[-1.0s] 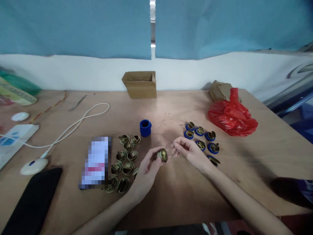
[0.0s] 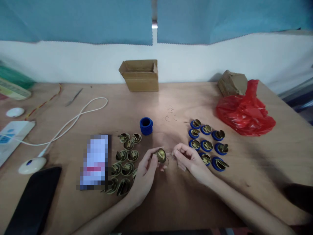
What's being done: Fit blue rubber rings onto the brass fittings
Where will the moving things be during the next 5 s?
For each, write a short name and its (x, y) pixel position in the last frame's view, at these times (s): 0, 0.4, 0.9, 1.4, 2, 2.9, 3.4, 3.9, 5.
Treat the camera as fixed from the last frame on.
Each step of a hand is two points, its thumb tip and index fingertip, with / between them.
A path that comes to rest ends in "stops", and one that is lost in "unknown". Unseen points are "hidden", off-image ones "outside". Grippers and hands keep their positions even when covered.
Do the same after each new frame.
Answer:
brass fitting: (161, 155) (163, 159) (165, 161) (164, 163) (164, 164) (164, 162) (167, 168) (163, 161) (167, 162)
left hand: (158, 153)/(162, 150) (164, 161)/(167, 154) (166, 165)/(169, 157) (163, 164)/(168, 158) (164, 166)/(168, 160) (160, 161)/(167, 158) (166, 168)/(171, 162) (167, 167)/(162, 152) (164, 168)/(164, 149)
right hand: (174, 151)/(175, 157) (171, 158)/(173, 164) (171, 162)/(175, 166) (170, 163)/(175, 168) (169, 167)/(175, 169) (170, 163)/(171, 164) (173, 162)/(173, 157) (173, 165)/(173, 158) (177, 158)/(177, 161)

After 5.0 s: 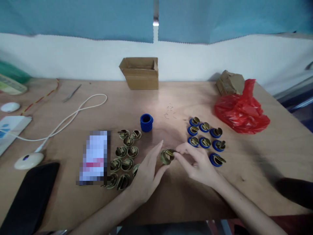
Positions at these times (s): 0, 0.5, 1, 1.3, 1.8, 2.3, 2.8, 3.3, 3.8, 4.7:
brass fitting: (167, 157) (157, 155) (163, 153) (161, 151) (164, 153) (166, 157) (167, 160) (169, 159) (167, 154) (167, 154)
blue rubber ring: hidden hidden (146, 117) (162, 135) (164, 153) (166, 155) (167, 157) (168, 157) (167, 153) (167, 153)
left hand: (164, 163)/(163, 144) (161, 156)/(160, 146) (163, 156)/(162, 147) (160, 153)/(161, 143) (162, 154)/(162, 142) (161, 155)/(166, 148) (164, 155)/(168, 151) (165, 156)/(169, 155) (164, 152)/(165, 152) (168, 159)/(165, 150)
right hand: (176, 152)/(176, 156) (169, 146)/(170, 152) (143, 121)/(143, 114) (162, 142)/(160, 129) (166, 161)/(164, 146) (177, 158)/(169, 151) (173, 157)/(170, 158) (175, 154)/(172, 157) (174, 152)/(173, 155) (174, 153)/(175, 161)

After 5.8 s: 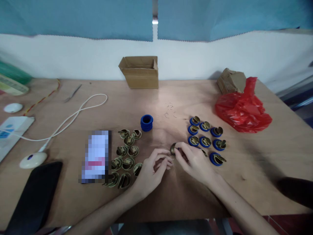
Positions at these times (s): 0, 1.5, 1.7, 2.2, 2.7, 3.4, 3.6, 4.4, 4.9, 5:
brass fitting: (175, 149) (185, 131) hidden hidden hidden (185, 130) stops
brass fitting: (138, 169) (138, 169) (139, 169) (140, 168) (154, 153) (167, 149) (165, 150) (168, 156) (167, 150) (167, 150)
blue rubber ring: (176, 150) (183, 133) hidden hidden hidden (185, 132) stops
blue rubber ring: hidden hidden hidden (147, 119) (163, 141) (167, 149) (165, 150) (168, 153) (167, 149) (166, 149)
left hand: (167, 159)/(169, 154) (167, 166)/(171, 163) (160, 162)/(165, 161) (139, 171)/(139, 162) (157, 157)/(156, 150) (167, 155)/(167, 143) (162, 151)/(164, 141) (162, 153)/(167, 149) (167, 154)/(168, 146) (167, 155)/(168, 146)
right hand: (177, 150)/(175, 152) (185, 133)/(184, 131) (180, 131)/(176, 125) (145, 122)/(143, 115) (163, 149)/(159, 129) (168, 156)/(168, 139) (168, 158)/(167, 141) (175, 152)/(171, 154) (173, 151)/(169, 145) (173, 151)/(168, 145)

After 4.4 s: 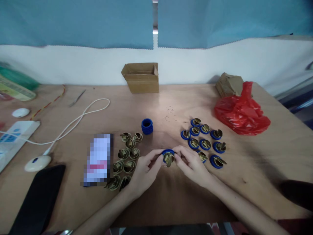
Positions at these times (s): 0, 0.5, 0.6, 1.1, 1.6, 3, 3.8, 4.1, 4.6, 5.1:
brass fitting: (169, 159) (168, 153) (167, 153) (167, 155) (162, 153) (164, 157) (164, 159) (165, 159) (164, 159) (163, 158)
blue rubber ring: (169, 155) (167, 152) (167, 152) (166, 152) (160, 153) (163, 158) stops
thin wire clip: hidden hidden hidden hidden hidden hidden hidden (168, 121) (165, 121) (171, 156)
left hand: (163, 156)/(168, 152) (168, 157)/(169, 149) (168, 157)/(169, 149) (167, 157)/(167, 151) (165, 156)/(163, 144) (169, 164)/(166, 152) (170, 166)/(168, 153) (170, 167)/(168, 154) (170, 167)/(168, 154) (169, 167)/(164, 150)
right hand: (175, 155)/(171, 157) (174, 154)/(169, 147) (173, 154)/(169, 148) (173, 154)/(171, 156) (174, 159)/(166, 154) (169, 119)/(167, 120) (168, 124)/(166, 120) (168, 124)/(167, 120) (169, 125)/(166, 125) (173, 159)/(177, 160)

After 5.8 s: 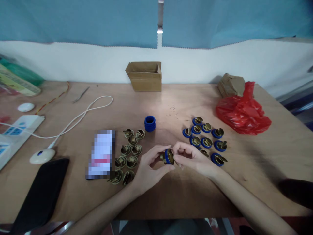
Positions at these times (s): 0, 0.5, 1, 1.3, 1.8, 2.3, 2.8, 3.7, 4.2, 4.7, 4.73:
brass fitting: (168, 157) (168, 158) (168, 157) (168, 157) (168, 157) (168, 156) (167, 157) (168, 153) (181, 145) (185, 139) (184, 139)
blue rubber ring: (168, 157) (169, 158) (168, 158) (167, 158) (167, 158) (167, 157) (167, 157) (167, 154) (180, 146) (184, 141) (183, 140)
left hand: (174, 167)/(172, 148) (175, 168)/(172, 150) (167, 161)/(169, 159) (164, 160)/(168, 161) (164, 160)/(169, 155) (170, 163)/(166, 151) (168, 162)/(167, 152) (168, 160)/(162, 142) (169, 161)/(170, 153) (168, 158)/(170, 156) (168, 158)/(170, 156)
right hand: (174, 157)/(176, 158) (173, 162)/(177, 163) (180, 159)/(170, 164) (180, 159)/(171, 162) (179, 159)/(172, 165) (176, 155)/(177, 159) (174, 159)/(174, 160) (171, 156)/(176, 152) (183, 142)/(185, 147) (189, 140)/(182, 135) (189, 140)/(182, 135)

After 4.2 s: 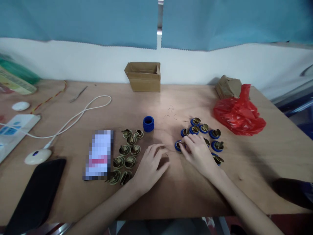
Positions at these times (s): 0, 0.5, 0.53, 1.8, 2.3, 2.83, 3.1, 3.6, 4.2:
brass fitting: (179, 145) (183, 139) (183, 139) hidden hidden (184, 140) stops
brass fitting: (135, 149) (135, 149) (135, 149) (147, 150) (157, 148) (161, 152) (165, 150) (166, 149) (168, 152)
blue rubber ring: (179, 146) (182, 141) stops
blue rubber ring: hidden hidden hidden (165, 145) (169, 147) (163, 153) (165, 151) (165, 148) (168, 151)
left hand: (167, 161)/(168, 153) (166, 158)/(168, 156) (166, 158)/(168, 156) (146, 151)/(145, 149) (158, 151)/(160, 147) (157, 155)/(160, 148) (164, 157)/(164, 147) (163, 149)/(164, 140) (164, 150)/(169, 147)
right hand: (181, 143)/(183, 148) (187, 140)/(180, 135) (187, 140)/(180, 135) (166, 153)/(162, 141) (170, 155)/(167, 143) (164, 162)/(160, 147) (166, 158)/(162, 144) (170, 158)/(166, 138) (174, 150)/(169, 149)

